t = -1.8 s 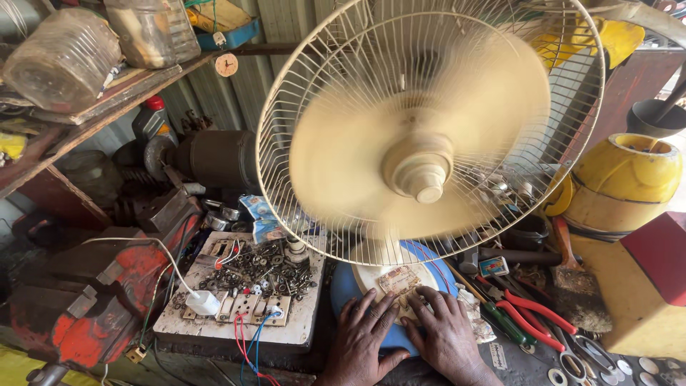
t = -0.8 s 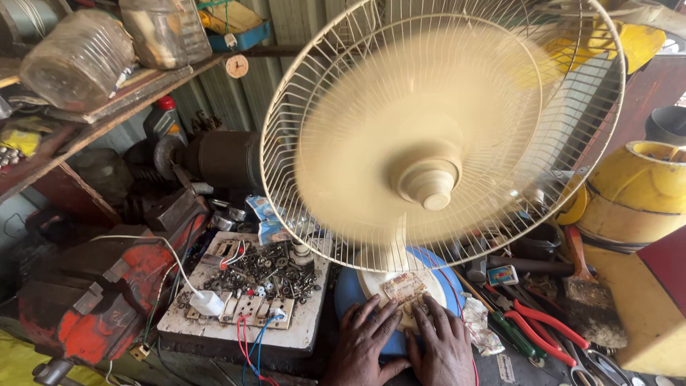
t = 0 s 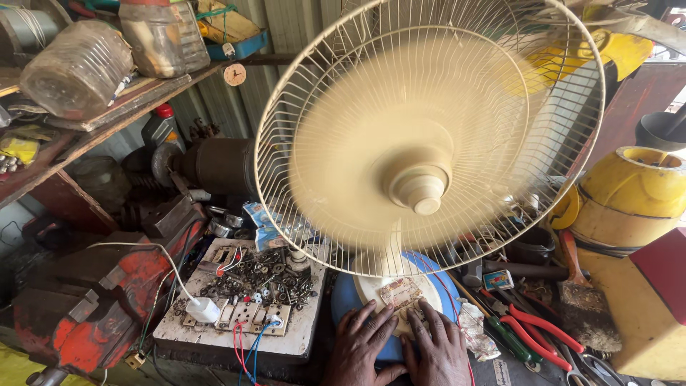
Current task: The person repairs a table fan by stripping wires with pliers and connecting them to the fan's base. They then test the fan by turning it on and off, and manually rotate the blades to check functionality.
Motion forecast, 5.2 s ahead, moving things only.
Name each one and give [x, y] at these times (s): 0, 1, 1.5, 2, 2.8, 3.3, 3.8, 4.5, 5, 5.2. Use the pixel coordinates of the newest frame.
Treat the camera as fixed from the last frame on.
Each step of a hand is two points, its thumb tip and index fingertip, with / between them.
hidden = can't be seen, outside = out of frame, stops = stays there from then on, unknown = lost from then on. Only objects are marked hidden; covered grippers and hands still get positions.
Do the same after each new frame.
left hand: [403, 370]/[391, 318] [404, 371]/[392, 318] [404, 371]/[392, 316] [403, 370]/[392, 316] [405, 370]/[391, 316] [400, 329]/[393, 314] [395, 282]/[398, 288] [392, 283]/[396, 289] [404, 299]/[406, 302] [422, 307]/[420, 310]
right hand: [405, 341]/[410, 310] [405, 343]/[411, 309] [405, 340]/[410, 310] [404, 341]/[410, 311] [404, 342]/[410, 309] [404, 345]/[410, 310] [404, 342]/[411, 312] [405, 344]/[410, 313] [444, 260]/[456, 244] [420, 219]/[427, 194]

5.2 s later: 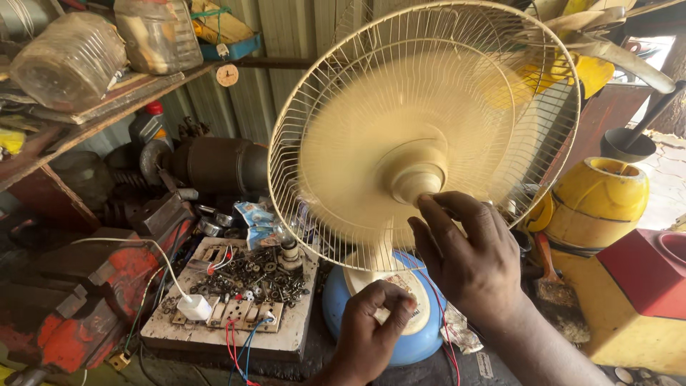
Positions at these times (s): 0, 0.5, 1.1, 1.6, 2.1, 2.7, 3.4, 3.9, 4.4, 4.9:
cream three-blade fan rotor: [415, 176] [421, 175] [423, 169] [423, 173] [419, 177] [397, 174] [404, 170] [420, 175] [419, 180] [417, 183]
thin dark wire piece: hidden hidden hidden [400, 156] [400, 156] [371, 167] [359, 177] [355, 189] [371, 179] [381, 172]
left hand: [411, 304]/[410, 307] [423, 277]/[419, 257] [410, 279]/[406, 258] [393, 245]/[387, 225] [339, 210]/[330, 186] [360, 172]/[354, 175] [354, 171]/[354, 191] [368, 191]/[360, 168] [374, 191]/[365, 155] [374, 188]/[366, 157]
right hand: [415, 219]/[423, 194] [414, 213]/[421, 185] [415, 213]/[422, 185] [417, 216]/[425, 187] [454, 183]/[464, 160] [408, 168]/[404, 155] [374, 217]/[380, 208] [362, 230]/[362, 212] [467, 159]/[474, 153] [438, 161]/[417, 153]

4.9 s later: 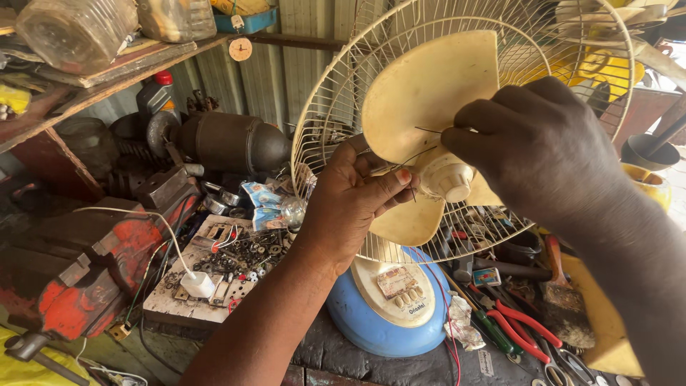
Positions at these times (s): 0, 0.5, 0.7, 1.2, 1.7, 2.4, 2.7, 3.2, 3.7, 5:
left hand: [403, 171]/[395, 139] [401, 174]/[396, 141] [399, 175]/[393, 138] [397, 178]/[388, 134] [394, 180]/[385, 134] [386, 197]/[371, 146] [386, 197]/[378, 150] [371, 217]/[361, 176] [415, 382]/[405, 335] [418, 353]/[406, 304]
right hand: [473, 149]/[452, 139] [468, 164]/[455, 149] [484, 172]/[476, 155] [514, 129]/[529, 122] [489, 135]/[516, 127] [528, 121]/[559, 112] [551, 125]/[587, 104] [635, 318]/[667, 324] [540, 334]/[556, 339] [465, 346]/[474, 331]

